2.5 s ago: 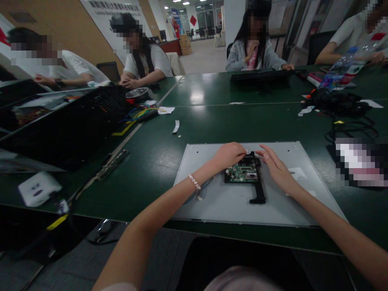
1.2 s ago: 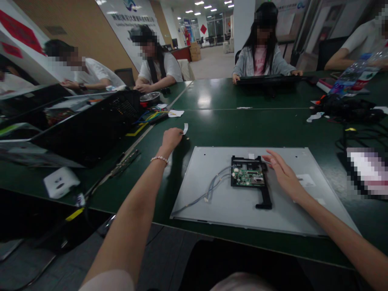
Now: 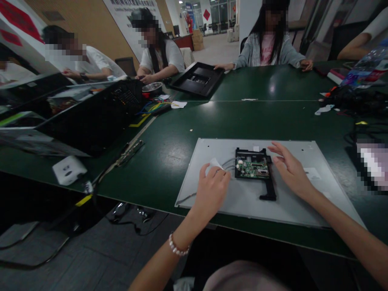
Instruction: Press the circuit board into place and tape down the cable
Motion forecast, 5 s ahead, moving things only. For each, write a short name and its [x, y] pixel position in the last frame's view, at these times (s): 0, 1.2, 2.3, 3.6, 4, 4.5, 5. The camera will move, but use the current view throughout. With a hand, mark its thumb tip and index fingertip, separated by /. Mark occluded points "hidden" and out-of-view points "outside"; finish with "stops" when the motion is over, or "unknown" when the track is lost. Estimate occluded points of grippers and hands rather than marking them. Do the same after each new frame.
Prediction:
gray display panel: [264, 179] [264, 179] [264, 179] [253, 175] [244, 174] [233, 171] [222, 168]
circuit board in black bracket: [253, 166] [253, 166] [253, 166] [242, 162] [234, 161] [224, 158] [213, 155]
long white tape strip: [215, 163] [213, 173] [221, 178] [211, 170] [203, 169] [192, 164] [181, 160]
short white tape piece: [256, 149] [256, 149] [256, 149] [247, 146] [240, 145] [232, 143] [222, 142]
gray cable: [189, 197] [213, 181] [224, 167] [204, 174] [197, 173] [186, 170] [174, 166]
left hand: [227, 178]/[230, 178] [214, 185]/[216, 172] [219, 179]/[219, 169] [188, 177]/[180, 164] [199, 194]/[200, 187] [193, 191]/[194, 186] [192, 191]/[186, 178]
right hand: [274, 159]/[272, 143] [226, 186]/[222, 187] [280, 185]/[271, 166] [353, 176]/[339, 162] [337, 175]/[326, 162] [318, 169]/[308, 157] [303, 169]/[294, 155]

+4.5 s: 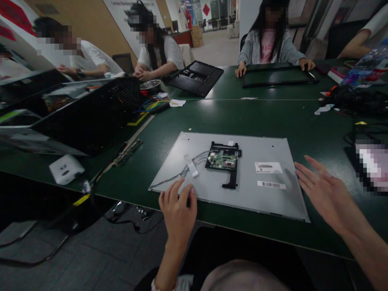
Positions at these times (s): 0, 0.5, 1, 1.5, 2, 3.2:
gray display panel: [232, 171] [221, 168] [214, 165] [205, 160] [199, 158] [193, 156]
circuit board in black bracket: [222, 158] [211, 156] [206, 153] [197, 149] [190, 147] [186, 144]
long white tape strip: [191, 166] [180, 162] [174, 159] [167, 155] [161, 153] [157, 149]
short white tape piece: [231, 143] [221, 142] [215, 139] [208, 137] [200, 135] hidden
gray cable: [184, 171] [173, 167] [167, 164] [160, 160] [152, 158] [149, 155]
left hand: [191, 192]/[193, 187] [190, 192]/[185, 179] [187, 186]/[180, 173] [180, 180]/[173, 170] [171, 176]/[165, 167] [192, 161]/[184, 159]
right hand: [317, 171]/[307, 159] [302, 171]/[293, 157] [284, 166]/[279, 152] [253, 171]/[258, 151] [240, 178]/[243, 152] [230, 188]/[226, 168]

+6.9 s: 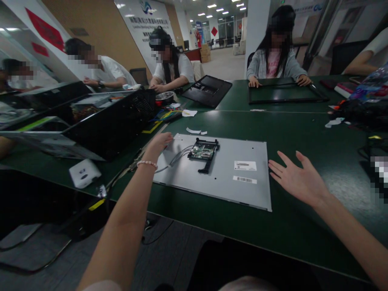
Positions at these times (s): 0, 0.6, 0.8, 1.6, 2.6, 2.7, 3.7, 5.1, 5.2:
gray display panel: [213, 168] [224, 171] [228, 172] [242, 178] [267, 188] [271, 189] [281, 189] stops
circuit board in black bracket: [203, 151] [212, 154] [215, 155] [225, 158] [245, 165] [248, 166] [253, 165] [260, 167] [261, 167]
gray cable: [173, 161] [180, 164] [183, 166] [193, 172] [213, 179] [220, 181] [233, 184] stops
left hand: [173, 134]/[173, 137] [179, 141]/[179, 141] [179, 141]/[179, 141] [185, 144]/[186, 144] [206, 151]/[204, 146] [208, 152]/[206, 146] [212, 153]/[210, 147] [216, 156]/[216, 146] [225, 164]/[229, 153]
right hand: [294, 153]/[279, 152] [303, 152]/[292, 148] [302, 153]/[294, 149] [320, 161]/[307, 154] unknown

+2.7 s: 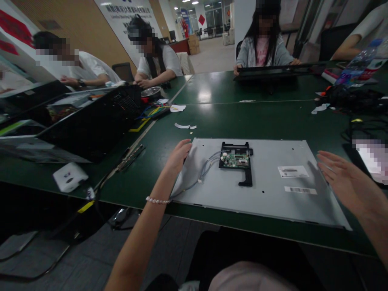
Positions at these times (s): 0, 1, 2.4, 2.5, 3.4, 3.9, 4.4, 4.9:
gray display panel: [255, 178] [264, 177] stops
circuit board in black bracket: [235, 158] [240, 157] [247, 158] [247, 158] [255, 163] [258, 165] stops
gray cable: [201, 174] [213, 176] [213, 176] [213, 176] [219, 180] stops
left hand: [193, 146]/[192, 141] [198, 148]/[196, 142] [202, 150]/[201, 140] [211, 157]/[215, 146] [217, 164]/[223, 151] [219, 164]/[225, 152] [227, 164]/[230, 146] [244, 182]/[249, 149]
right hand: [332, 162]/[322, 154] [321, 162]/[319, 151] [257, 170]/[257, 139] [256, 170]/[256, 138] [264, 175]/[269, 137] [269, 177]/[274, 140] [269, 177]/[273, 143] [270, 175]/[270, 146]

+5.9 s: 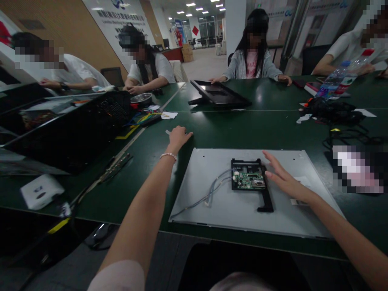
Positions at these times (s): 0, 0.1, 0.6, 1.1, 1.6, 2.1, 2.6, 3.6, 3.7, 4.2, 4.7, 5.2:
long white tape strip: [168, 132] [168, 132] [168, 132] [168, 132] [168, 132] [168, 132] [169, 131] [169, 130] [172, 133] [196, 154] [215, 185] [220, 190]
short white tape piece: hidden hidden hidden [226, 140] [256, 157] [250, 159] stops
left hand: [191, 133]/[186, 133] [189, 133]/[186, 133] [184, 134]/[183, 136] [223, 145]/[222, 146] [251, 160]/[251, 162] [247, 158]/[249, 156] [187, 135]/[184, 129] [180, 134]/[181, 135] [180, 134]/[181, 135] [193, 158]/[195, 158] [216, 198]/[220, 194] [219, 199]/[220, 188]

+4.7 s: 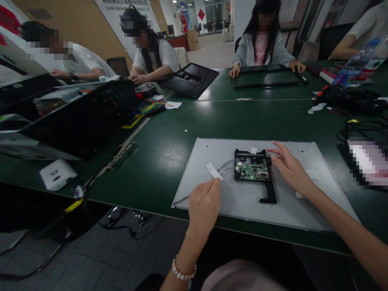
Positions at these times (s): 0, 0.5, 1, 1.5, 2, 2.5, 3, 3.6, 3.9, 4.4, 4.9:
long white tape strip: [213, 171] [218, 175] [218, 177] [217, 178] [218, 176] [219, 174] [219, 173] [220, 173] [220, 173] [221, 174] [223, 175]
left hand: [216, 187]/[221, 183] [219, 187]/[221, 177] [218, 182]/[221, 174] [217, 182]/[219, 174] [219, 182]/[219, 173] [220, 180]/[220, 171] [219, 181]/[218, 170] [220, 181]/[217, 169] [219, 180]/[217, 169] [219, 182]/[220, 173] [218, 179]/[216, 169]
right hand: [272, 157]/[272, 143] [273, 160]/[269, 144] [270, 164]/[262, 151] [234, 198]/[223, 189] [233, 201]/[223, 191] [233, 201]/[224, 191] [234, 202]/[224, 191] [234, 201]/[225, 191] [234, 202]/[225, 196] [237, 199]/[224, 194] [272, 168]/[262, 153]

